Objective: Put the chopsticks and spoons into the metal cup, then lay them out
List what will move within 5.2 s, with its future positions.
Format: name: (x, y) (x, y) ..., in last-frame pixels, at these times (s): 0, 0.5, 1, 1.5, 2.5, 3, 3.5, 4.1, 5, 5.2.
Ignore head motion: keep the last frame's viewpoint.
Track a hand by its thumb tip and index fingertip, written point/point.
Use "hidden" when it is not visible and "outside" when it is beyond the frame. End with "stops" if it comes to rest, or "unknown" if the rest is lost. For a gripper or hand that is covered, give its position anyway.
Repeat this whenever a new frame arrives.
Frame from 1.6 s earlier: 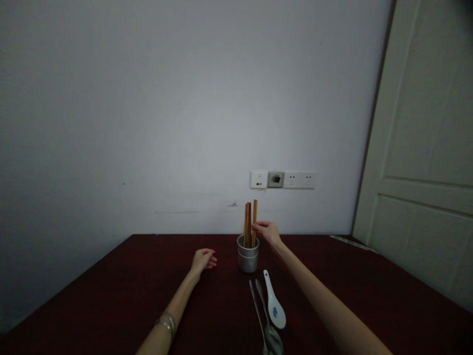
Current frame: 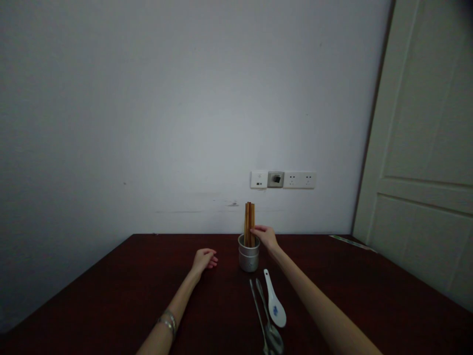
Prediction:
slim metal spoon with small round bowl: (260, 319) (260, 319) (260, 319) (260, 319) (260, 319) (260, 321) (260, 322) (259, 320) (255, 255) (256, 255)
left hand: (212, 253)/(216, 254) (214, 253)/(216, 254) (214, 254)/(217, 255) (213, 252)/(214, 254) (251, 310)/(257, 306) (254, 312)/(258, 310) (256, 315)/(258, 313) (253, 311)/(252, 314) (254, 267)/(254, 268) (260, 265)/(259, 270)
right hand: (251, 230)/(251, 229) (257, 233)/(257, 230) (287, 272)/(282, 265) (288, 278)/(282, 271) stops

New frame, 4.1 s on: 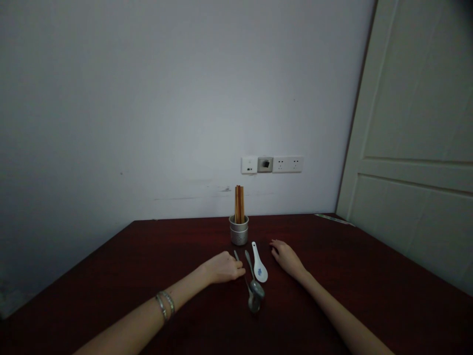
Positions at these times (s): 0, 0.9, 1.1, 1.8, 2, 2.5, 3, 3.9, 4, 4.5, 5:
slim metal spoon with small round bowl: (247, 282) (243, 230) (244, 230) (244, 235) (246, 237) (247, 241) (249, 242) (236, 193) (235, 193) (234, 203) (234, 208)
left hand: (239, 272)/(239, 275) (240, 238)/(241, 239) (245, 236)/(244, 240) (246, 241)/(243, 249) (249, 245)/(245, 253) (248, 246)/(248, 245) (248, 235)/(246, 241) (237, 181)/(234, 184) (235, 181)/(233, 184) (234, 193)/(231, 196) (235, 202)/(231, 207)
right hand: (273, 249)/(269, 245) (273, 249)/(269, 245) (274, 249)/(269, 244) (253, 231)/(249, 230) (250, 233)/(247, 232) (248, 236)/(248, 239) (248, 239)/(245, 241) (271, 232)/(269, 232) (277, 234)/(275, 236) (280, 239)/(277, 242) (279, 239)/(277, 242)

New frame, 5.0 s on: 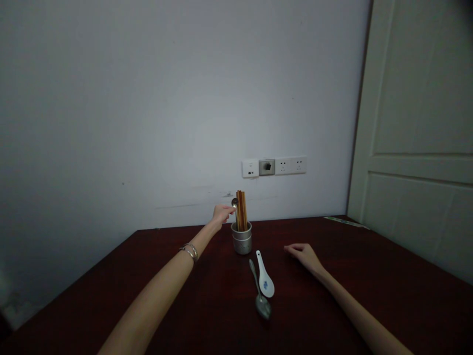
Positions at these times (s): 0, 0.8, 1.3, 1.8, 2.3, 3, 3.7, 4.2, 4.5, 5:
left hand: (236, 208)/(233, 213) (236, 213)/(233, 218) (237, 214)/(233, 219) (237, 214)/(234, 219) (238, 214)/(235, 219) (237, 216)/(235, 217) (241, 252)/(240, 255) (254, 271)/(251, 279) (256, 275)/(251, 280) (258, 278)/(253, 279)

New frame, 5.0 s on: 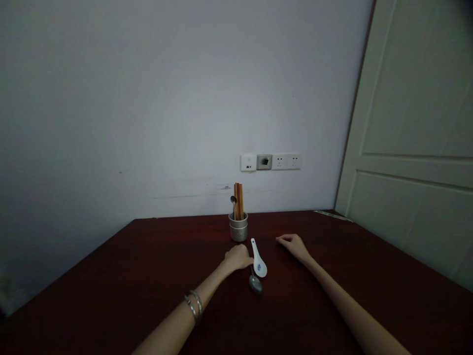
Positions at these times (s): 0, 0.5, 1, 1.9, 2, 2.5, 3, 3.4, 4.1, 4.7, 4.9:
large metal spoon with oval bowl: (252, 271) (245, 266) (246, 254) (245, 222) (245, 217) (234, 217) (237, 226) (241, 228) (242, 209) (237, 204) (238, 208)
left hand: (252, 261)/(247, 263) (244, 255)/(241, 262) (249, 239)/(242, 247) (243, 226)/(244, 232) (245, 226)/(245, 227) (234, 214)/(237, 218) (239, 216)/(242, 222) (243, 221)/(246, 227) (228, 219)/(233, 226) (215, 223)/(220, 228) (215, 224)/(221, 229)
right hand: (278, 239)/(276, 240) (278, 238)/(276, 240) (264, 225)/(262, 227) (264, 217)/(265, 214) (265, 216)/(267, 214) (252, 227)/(254, 227) (234, 245)/(237, 245) (253, 207)/(251, 206) (247, 185)/(247, 189) (239, 188)/(239, 191) (238, 196)/(238, 199)

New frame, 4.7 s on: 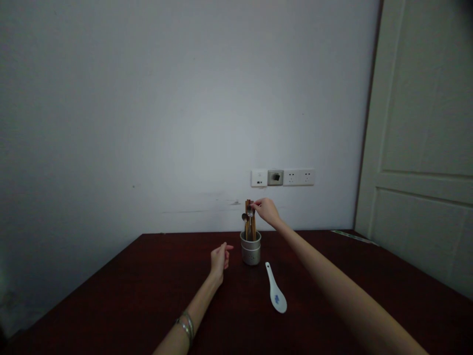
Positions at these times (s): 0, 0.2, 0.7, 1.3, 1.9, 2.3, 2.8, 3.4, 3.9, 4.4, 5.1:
white ceramic spoon with blue pattern: (276, 290) (276, 290) (276, 290) (276, 290) (276, 290) (276, 290) (276, 290) (276, 290) (276, 289) (278, 292) (266, 260)
left hand: (227, 242)/(232, 249) (227, 244)/(232, 250) (226, 244)/(232, 251) (227, 245)/(232, 252) (228, 245)/(232, 253) (229, 246)/(233, 254) (230, 247)/(234, 254) (249, 264)/(243, 278) (272, 268)/(267, 271) (277, 262)/(271, 276) (266, 233)/(264, 244)
right hand: (252, 205)/(252, 208) (251, 214)/(251, 216) (251, 220)/(251, 223) (253, 222)/(251, 221) (254, 222)/(252, 219) (264, 220)/(263, 219) (288, 277)/(287, 264) (294, 279)/(289, 270) stops

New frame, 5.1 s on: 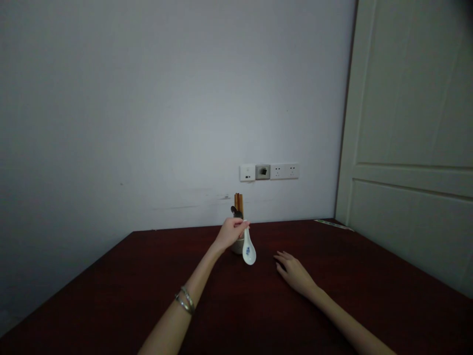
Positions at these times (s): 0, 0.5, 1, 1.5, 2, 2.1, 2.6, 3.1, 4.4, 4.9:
white ceramic spoon with blue pattern: (248, 246) (241, 243) (241, 238) (252, 221) (250, 233) (250, 223) (242, 214) (241, 227) stops
left hand: (250, 222)/(248, 232) (243, 219)/(239, 231) (238, 216)/(235, 229) (244, 234)/(243, 242) (255, 257)/(250, 266) (250, 254)/(243, 266) (248, 257)/(238, 267) stops
right hand: (277, 264)/(273, 256) (263, 261)/(259, 258) (244, 255)/(243, 261) (260, 211)/(259, 213) (249, 215)/(248, 216) (250, 207)/(249, 209) (242, 201)/(242, 202) (241, 221)/(241, 222) (243, 223)/(243, 222) (260, 241)/(258, 236)

